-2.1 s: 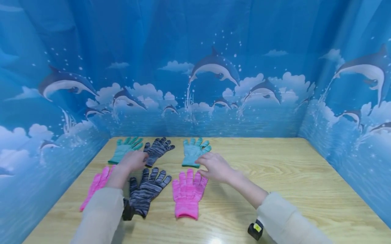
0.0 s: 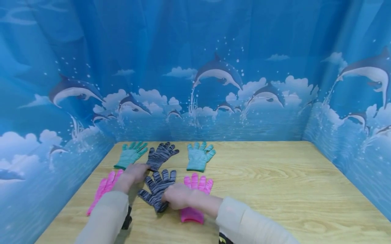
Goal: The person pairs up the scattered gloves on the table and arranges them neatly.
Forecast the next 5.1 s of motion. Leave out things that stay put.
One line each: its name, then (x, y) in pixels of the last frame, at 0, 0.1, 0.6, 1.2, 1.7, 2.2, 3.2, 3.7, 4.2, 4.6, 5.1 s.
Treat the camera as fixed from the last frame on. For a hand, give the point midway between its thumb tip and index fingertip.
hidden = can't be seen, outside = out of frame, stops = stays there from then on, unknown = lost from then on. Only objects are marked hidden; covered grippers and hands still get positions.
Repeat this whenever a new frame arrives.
black and gray striped glove: (158, 191) (158, 189) (173, 176) (193, 167) (207, 159) (227, 154) (263, 150) (272, 151) (276, 149) (274, 150) (269, 150)
black and gray striped glove: (161, 156) (161, 156) (161, 156) (162, 157) (163, 155) (162, 153) (194, 143) (220, 140) (239, 154) (237, 160) (238, 163)
left hand: (149, 171) (149, 171) (146, 170) (148, 171) (151, 163) (152, 151) (185, 135) (210, 133) (232, 149) (236, 170) (233, 178)
right hand: (169, 205) (170, 201) (185, 176) (201, 158) (217, 152) (237, 148) (271, 143) (280, 143) (285, 142) (283, 142) (278, 143)

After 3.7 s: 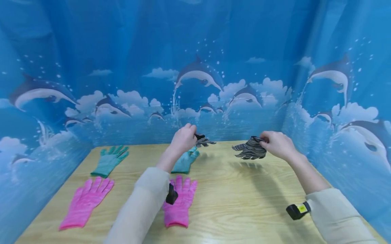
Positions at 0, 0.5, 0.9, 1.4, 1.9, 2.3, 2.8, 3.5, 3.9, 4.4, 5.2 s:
black and gray striped glove: (252, 149) (256, 147) (255, 148) (250, 148) (236, 147) (226, 143) (217, 153) (218, 158) (218, 161) stops
black and gray striped glove: (203, 141) (221, 154) (220, 160) (220, 163) (221, 165) (220, 169) (220, 169) (220, 169) (220, 169) hidden hidden
left hand: (194, 135) (215, 150) (220, 170) (217, 177) (218, 184) (216, 187) (216, 190) (215, 191) (215, 191) (214, 191) (214, 177)
right hand: (260, 142) (264, 140) (262, 141) (257, 142) (244, 140) (234, 136) (223, 148) (225, 164) (224, 171) stops

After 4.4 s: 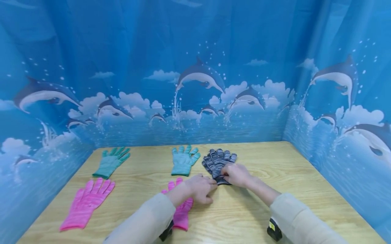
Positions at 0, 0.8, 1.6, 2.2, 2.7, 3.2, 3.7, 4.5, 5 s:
black and gray striped glove: (219, 165) (220, 165) (220, 166) (220, 166) (220, 166) (219, 167) (220, 167) (224, 170) (224, 172)
left hand: (215, 194) (215, 179) (215, 185) (213, 185) (213, 184) (216, 186) (219, 188) (221, 189) (217, 191)
right hand: (223, 178) (225, 177) (226, 181) (226, 182) (225, 183) (226, 184) (227, 186) (235, 160) (237, 161)

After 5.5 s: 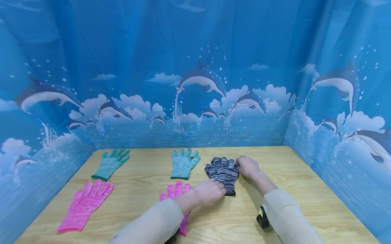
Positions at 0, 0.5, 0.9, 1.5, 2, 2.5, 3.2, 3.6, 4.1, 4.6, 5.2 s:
left hand: (220, 194) (218, 196) (217, 197) (217, 197) (218, 197) (220, 196) (213, 178) (212, 179) (214, 174) (220, 170) (222, 171)
right hand: (237, 167) (234, 167) (234, 167) (238, 164) (236, 168) (234, 170) (234, 172) (235, 173) (234, 171) (229, 169) (227, 171)

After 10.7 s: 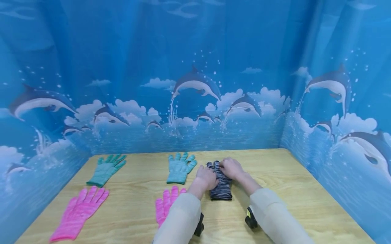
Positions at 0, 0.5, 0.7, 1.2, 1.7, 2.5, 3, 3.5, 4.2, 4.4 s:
left hand: (217, 179) (217, 179) (216, 179) (217, 179) (217, 179) (219, 189) stops

